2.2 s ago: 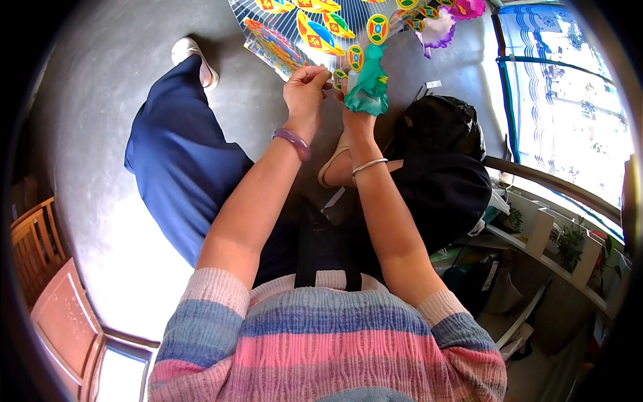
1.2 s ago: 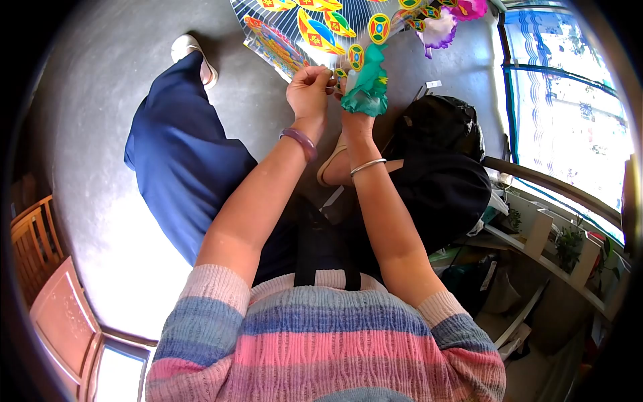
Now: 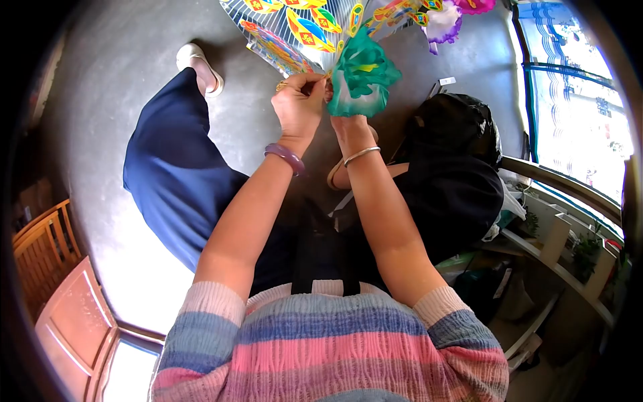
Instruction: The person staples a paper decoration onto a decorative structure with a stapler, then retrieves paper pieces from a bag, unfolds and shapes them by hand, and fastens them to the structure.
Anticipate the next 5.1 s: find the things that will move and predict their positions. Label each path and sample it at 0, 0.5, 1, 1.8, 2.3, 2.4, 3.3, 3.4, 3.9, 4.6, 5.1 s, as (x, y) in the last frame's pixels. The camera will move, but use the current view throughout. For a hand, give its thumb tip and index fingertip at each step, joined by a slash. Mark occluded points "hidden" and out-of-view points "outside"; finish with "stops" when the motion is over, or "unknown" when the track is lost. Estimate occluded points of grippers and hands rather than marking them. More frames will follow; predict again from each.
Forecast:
teal and white paper flower: (361, 77) (305, 51) (300, 43) (309, 71) (289, 74) stops
left hand: (322, 83)/(318, 77) (268, 54)/(264, 40) (292, 67)/(300, 63) (314, 61)/(319, 54) (300, 55)/(295, 49) (291, 53)/(284, 49) (290, 50)/(278, 43) (291, 49)/(280, 42) (290, 50)/(284, 41) (291, 51)/(280, 42) (293, 51)/(286, 41)
right hand: (338, 69)/(342, 66) (306, 53)/(304, 46) (299, 48)/(292, 43) (306, 53)/(297, 54) (295, 55)/(294, 58) (294, 56)/(293, 59) (305, 43)/(305, 43) (303, 43)/(305, 40) (300, 51)/(305, 42) (297, 56)/(304, 49) (299, 55)/(304, 49)

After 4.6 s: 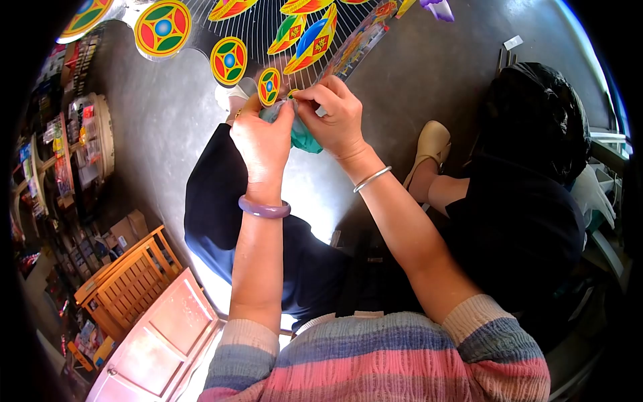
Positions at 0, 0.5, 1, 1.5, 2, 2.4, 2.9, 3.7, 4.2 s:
teal and white paper flower: (295, 128) (297, 128) (295, 129) (292, 133) (278, 130) stops
left hand: (289, 101)/(275, 92) (290, 102)/(280, 91) (275, 98)/(277, 93) (281, 97)/(279, 90) (271, 99)/(256, 104) (264, 103)/(246, 106) (262, 106)/(251, 106) (256, 116)/(246, 101) (258, 112)/(249, 95)
right hand: (300, 103)/(301, 95) (300, 102)/(299, 97) (297, 96)/(295, 84) (308, 91)/(300, 98) (294, 102)/(278, 106) (290, 93)/(271, 100) stops

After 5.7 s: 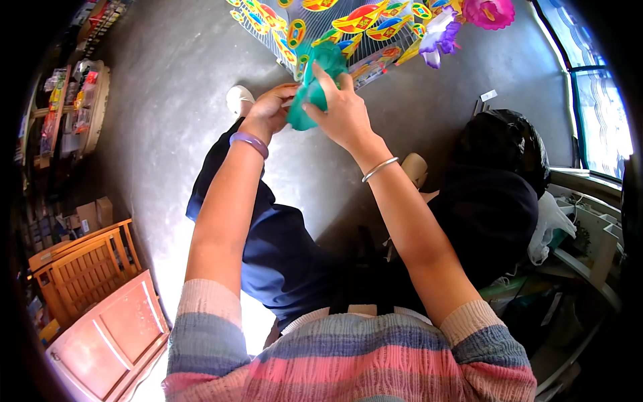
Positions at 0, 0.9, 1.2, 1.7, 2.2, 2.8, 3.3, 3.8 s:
teal and white paper flower: (315, 83) (267, 72) (280, 75) (261, 96) (199, 130) (190, 135) stops
left hand: (299, 85)/(305, 86) (260, 79)/(265, 73) (239, 85)/(261, 76) (248, 95)/(251, 90) (202, 122)/(202, 116) (177, 158)/(178, 154) (185, 117)/(177, 100) (180, 125)/(146, 123)
right hand: (311, 107)/(317, 67) (285, 72)/(277, 42) (325, 58)/(319, 30) (401, 113)/(389, 86) (416, 117)/(406, 95) (373, 101)/(360, 84) (395, 102)/(383, 81) (414, 103)/(403, 79)

